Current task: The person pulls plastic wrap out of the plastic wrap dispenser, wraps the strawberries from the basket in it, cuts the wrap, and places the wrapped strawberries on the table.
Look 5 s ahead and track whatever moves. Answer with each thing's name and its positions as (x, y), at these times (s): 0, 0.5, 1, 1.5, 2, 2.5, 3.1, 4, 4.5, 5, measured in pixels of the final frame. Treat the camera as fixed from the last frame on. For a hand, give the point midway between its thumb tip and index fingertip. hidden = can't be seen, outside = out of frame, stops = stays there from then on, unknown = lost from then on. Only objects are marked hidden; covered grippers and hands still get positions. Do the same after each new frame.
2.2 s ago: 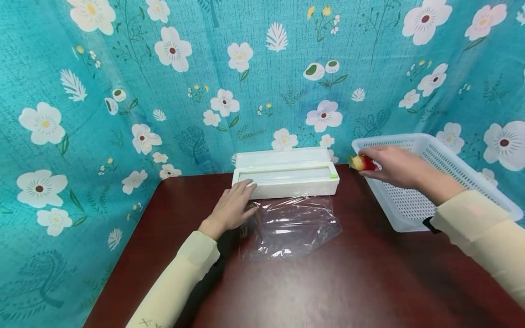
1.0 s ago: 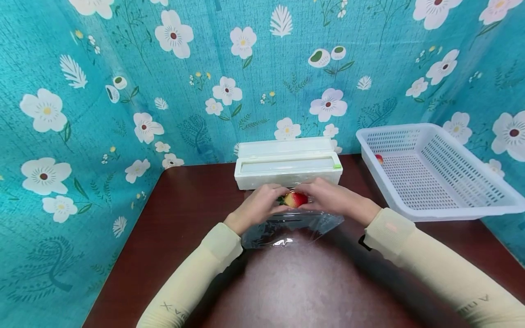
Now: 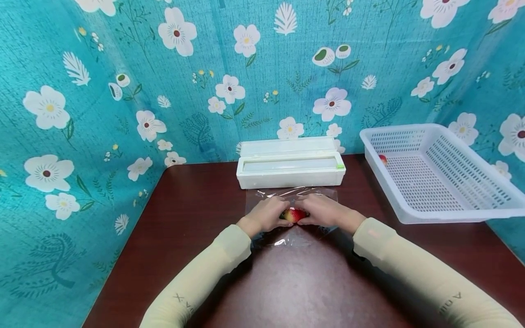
left hand: (295, 219) (294, 217) (293, 218) (293, 219) (293, 219) (293, 218) (293, 214) (257, 242) (259, 234) (257, 239)
right hand: (301, 219) (302, 217) (327, 212) (329, 216) (331, 218) (333, 218) (333, 220) (334, 218) (332, 216) (339, 217)

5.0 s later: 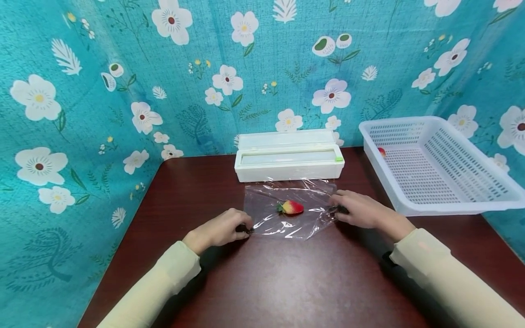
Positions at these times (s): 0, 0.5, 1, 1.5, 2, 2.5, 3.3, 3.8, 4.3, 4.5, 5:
clear plastic wrap sheet: (290, 210) (291, 210) (291, 209) (292, 204) (292, 199) stops
left hand: (255, 233) (251, 236) (252, 229) (251, 216) (252, 200) (254, 202) (256, 200) (256, 200) (252, 199) (251, 197) (257, 199)
right hand: (337, 211) (344, 218) (349, 220) (351, 214) (348, 208) (349, 211) (338, 204) (321, 212) (323, 216) stops

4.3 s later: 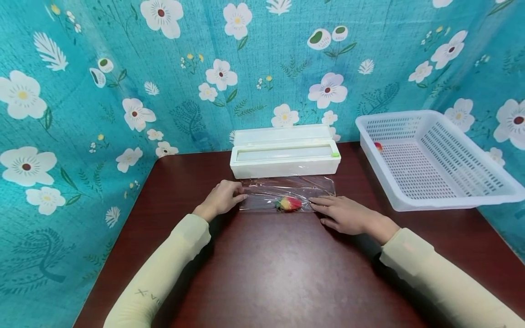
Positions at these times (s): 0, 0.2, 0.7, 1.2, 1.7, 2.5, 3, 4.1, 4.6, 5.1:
left hand: (249, 197) (247, 195) (253, 197) (284, 209) (269, 210) (250, 212) (250, 213) (254, 208) (253, 214) (252, 209)
right hand: (320, 213) (320, 214) (320, 213) (304, 204) (315, 208) (332, 209) (337, 214) (333, 206) stops

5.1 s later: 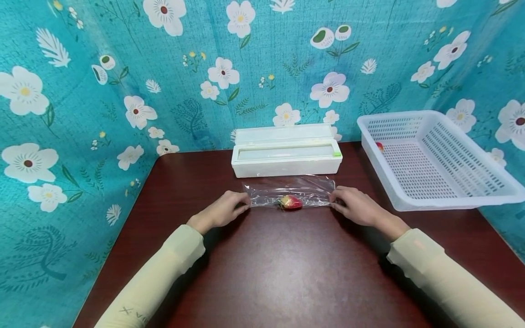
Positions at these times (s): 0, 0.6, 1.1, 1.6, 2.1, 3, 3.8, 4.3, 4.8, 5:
left hand: (253, 207) (253, 202) (253, 197) (256, 200) (254, 199) (255, 199) (263, 198) (265, 200) (280, 197) (278, 199)
right hand: (336, 205) (337, 201) (337, 199) (336, 199) (335, 198) (335, 197) (328, 199) (320, 200) (307, 197) (308, 198)

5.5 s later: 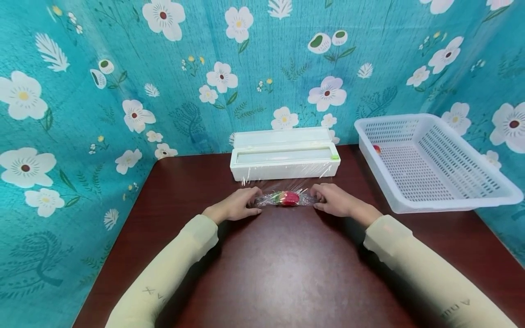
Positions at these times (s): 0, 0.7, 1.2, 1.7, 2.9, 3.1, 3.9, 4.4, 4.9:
clear plastic wrap sheet: (286, 192) (287, 194) (287, 192) (287, 193) (306, 191) stops
left hand: (266, 203) (256, 205) (252, 208) (252, 206) (281, 175) (294, 166) (329, 155) (345, 160) (344, 158)
right hand: (318, 202) (331, 203) (334, 204) (335, 204) (335, 156) (334, 152) (336, 159) (341, 164) (341, 165)

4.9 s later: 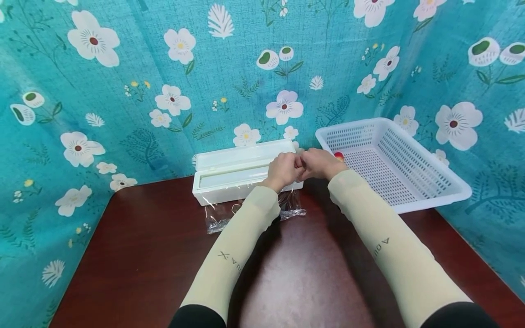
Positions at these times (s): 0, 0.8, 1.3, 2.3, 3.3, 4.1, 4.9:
green sliding cutter: (296, 170) (292, 171) (283, 171) (280, 171) (216, 182) (199, 185) hidden
left hand: (306, 169) (296, 171) (288, 172) (284, 172) (221, 181) (205, 186) (202, 185)
right hand: (304, 176) (300, 171) (300, 169) (297, 170) stops

